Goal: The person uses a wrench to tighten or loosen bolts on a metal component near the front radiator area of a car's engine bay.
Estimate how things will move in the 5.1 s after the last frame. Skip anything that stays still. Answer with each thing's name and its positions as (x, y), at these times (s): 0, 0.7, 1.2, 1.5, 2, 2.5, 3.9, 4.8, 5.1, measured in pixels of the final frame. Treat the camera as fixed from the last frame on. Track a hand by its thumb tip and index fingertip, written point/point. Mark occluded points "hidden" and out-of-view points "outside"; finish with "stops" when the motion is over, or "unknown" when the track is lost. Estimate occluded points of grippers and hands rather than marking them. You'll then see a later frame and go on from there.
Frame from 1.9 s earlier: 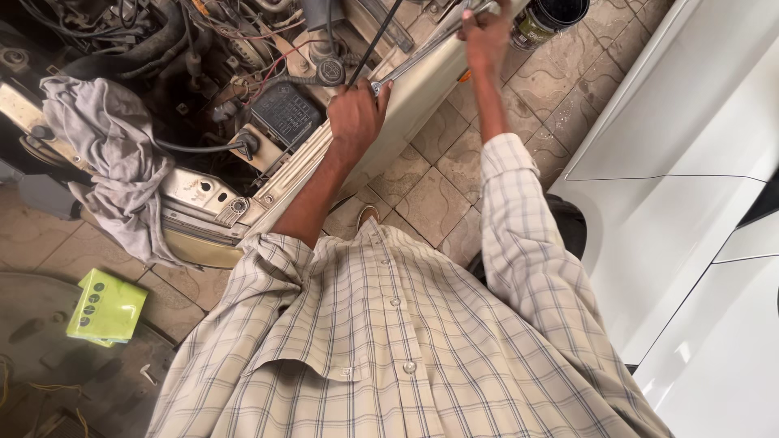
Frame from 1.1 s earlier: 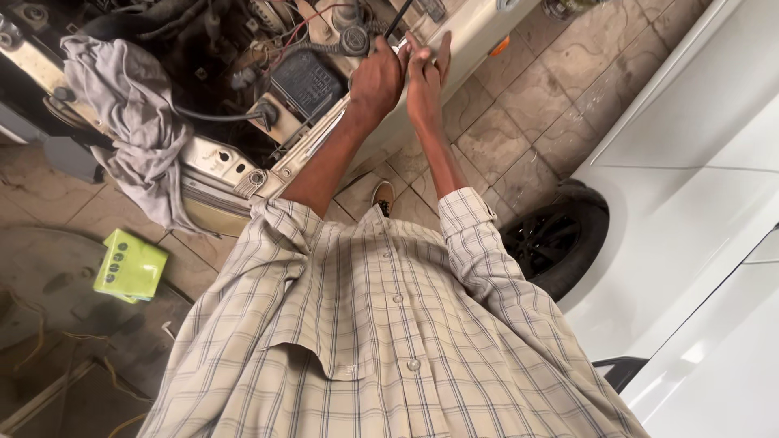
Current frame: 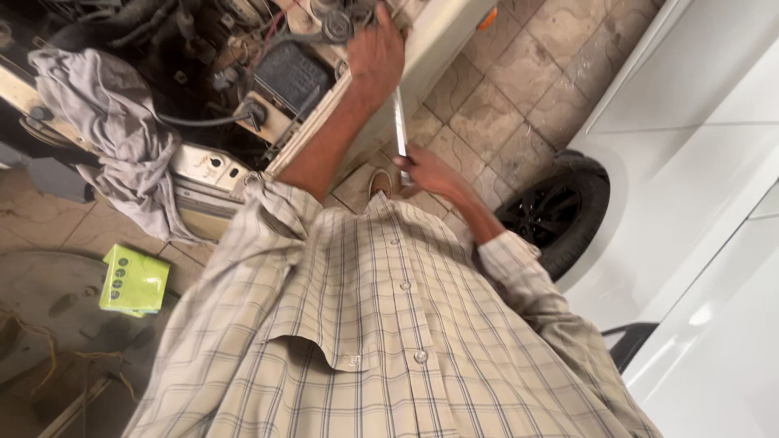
long chrome sliding T-handle socket wrench: (398, 109) outside (422, 6) (385, 31) (350, 101) (431, 72) (365, 75) (424, 72) (436, 43)
left hand: (406, 33)/(377, 11) (403, 46)/(385, 32) (408, 41)/(382, 25) (392, 42)/(368, 22) (401, 25)/(377, 28) (395, 24)/(374, 21) (404, 18)/(389, 9) (388, 26)/(395, 18) (387, 40)/(376, 26)

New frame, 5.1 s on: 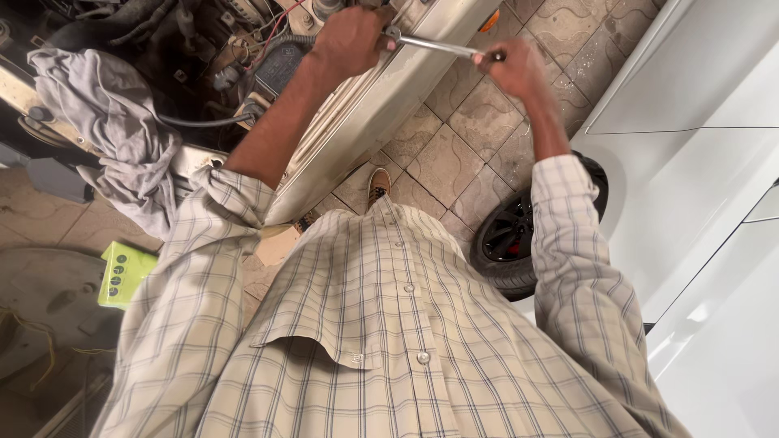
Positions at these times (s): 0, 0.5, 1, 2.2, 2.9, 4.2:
long chrome sliding T-handle socket wrench: (441, 46) (441, 23) (390, 97) (357, 53) (456, 10) (368, 75)
left hand: (391, 42)/(381, 28) (388, 34)/(389, 11) (387, 33)/outside (405, 40)/(398, 5) (406, 30)/(393, 9) (361, 89)/(361, 70)
right hand: (476, 58)/(480, 66) (479, 19)/(487, 20) (378, 147)/(367, 146) (418, 17)/(414, 10) outside (339, 151)/(329, 145)

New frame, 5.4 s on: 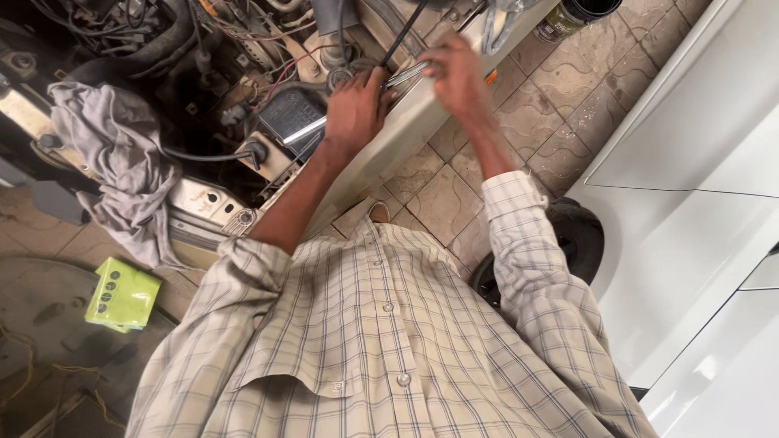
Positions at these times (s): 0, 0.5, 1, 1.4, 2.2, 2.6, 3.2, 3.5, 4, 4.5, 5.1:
long chrome sliding T-handle socket wrench: (392, 82) (448, 64) (418, 142) (381, 148) (382, 94) (352, 114) (451, 73) (434, 125) (364, 133) (331, 126) (432, 60)
left hand: (392, 91)/(382, 79) (397, 88)/(381, 78) (391, 103)/(396, 87) (386, 97)/(377, 68) (373, 112)/(373, 74) (388, 99)/(380, 82) (389, 95)/(380, 78) (388, 97)/(369, 85) (378, 112)/(377, 70) (378, 105)/(378, 72) (391, 93)/(377, 80)
right hand: (432, 68)/(420, 60) (507, 46)/(501, 35) (450, 205)/(454, 196) (366, 204)/(365, 209) (405, 95)/(402, 70) (411, 79)/(404, 73) (518, 60)/(516, 55) (485, 163)/(482, 166) (318, 197)/(317, 190) (390, 98)/(386, 78) (480, 38)/(474, 32)

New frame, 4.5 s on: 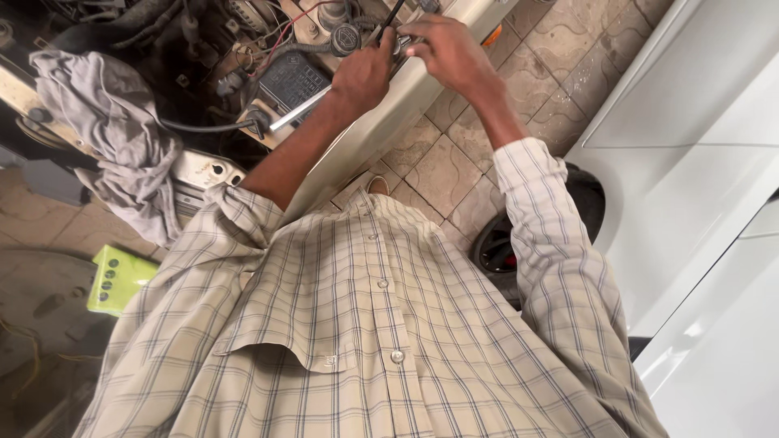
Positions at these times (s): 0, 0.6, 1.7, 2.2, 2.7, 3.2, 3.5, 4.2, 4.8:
long chrome sliding T-handle socket wrench: (341, 85) (444, 9) (447, 79) (442, 85) (386, 108) (350, 87) (347, 76) (409, 33) (467, 38)
left hand: (387, 62)/(386, 26) (403, 46)/(387, 33) (394, 41)/(391, 43) (397, 54)/(391, 51) (388, 58)/(389, 54) (372, 78)/(378, 41) (375, 69)/(380, 36) (402, 47)/(394, 21) (401, 50)/(396, 18)
right hand: (406, 49)/(401, 27) outside (485, 116)/(486, 116) (472, 128)/(467, 126) (371, 161)/(363, 166) (353, 141)/(342, 138) (427, 43)/(421, 21) (460, 3)/outside (528, 33)/(531, 22)

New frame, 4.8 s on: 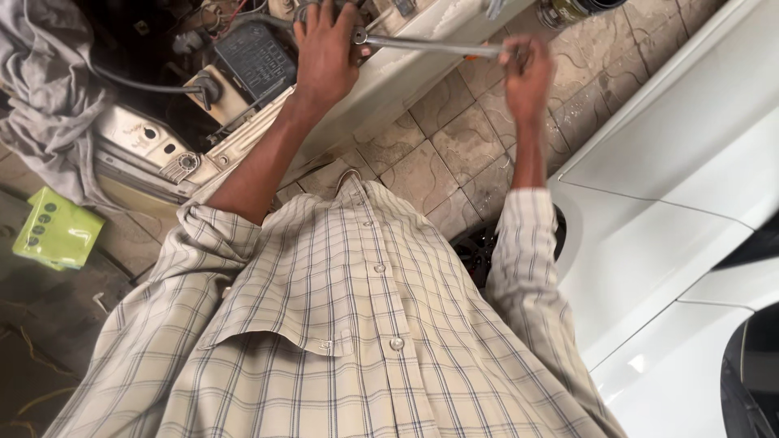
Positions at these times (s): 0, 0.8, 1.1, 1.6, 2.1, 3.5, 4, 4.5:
long chrome sliding T-handle socket wrench: (436, 46) (321, 84) (316, 69) (338, 48) (394, 12) (328, 92) (301, 67) (326, 50)
left hand: (362, 45)/(357, 8) (334, 62)/(332, 27) (326, 70)/(328, 45) (344, 57)/(332, 15) (365, 42)/(353, 19) (352, 81)/(341, 34) (332, 66)/(348, 27) (365, 43)/(356, 16)
right hand: (503, 54)/(507, 43) (274, 138)/(266, 134) (299, 138)/(292, 134) (369, 41)/(359, 22) outside (273, 157)/(263, 155) (392, 56)/(395, 31) (393, 16)/(384, 5)

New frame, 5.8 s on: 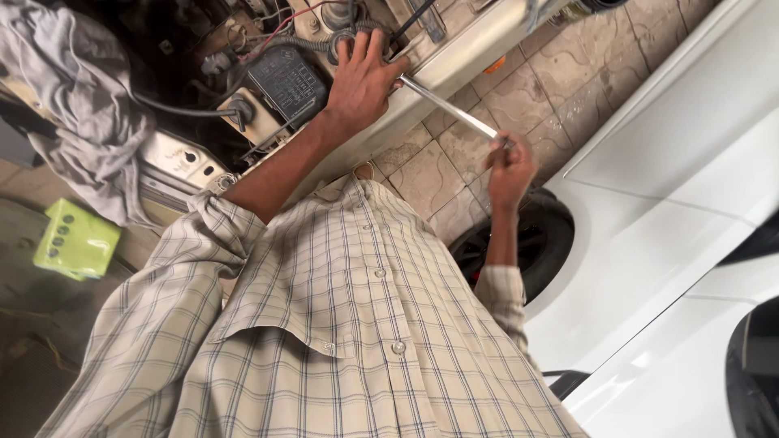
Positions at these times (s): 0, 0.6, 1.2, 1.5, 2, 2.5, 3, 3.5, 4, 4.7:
long chrome sliding T-handle socket wrench: (448, 107) (353, 124) (364, 116) (360, 107) (356, 112) (359, 103) (342, 104) (458, 41) (449, 111) (360, 121)
left hand: (396, 79)/(403, 67) (373, 88)/(381, 73) (390, 92)/(393, 58) (394, 79)/(392, 51) (396, 80)/(393, 54) (391, 87)/(394, 63) (393, 86)/(389, 57) (393, 80)/(387, 60) (386, 78)/(401, 61) (367, 103)/(377, 57)
right hand: (498, 142)/(500, 134) (322, 181)/(322, 179) (317, 172)/(307, 165) (320, 169)/(313, 164) (310, 179)/(302, 168) (331, 175)/(324, 168) (411, 70)/(405, 60) (535, 24)/(527, 8) (496, 150)/(496, 154) (306, 174)/(296, 174)

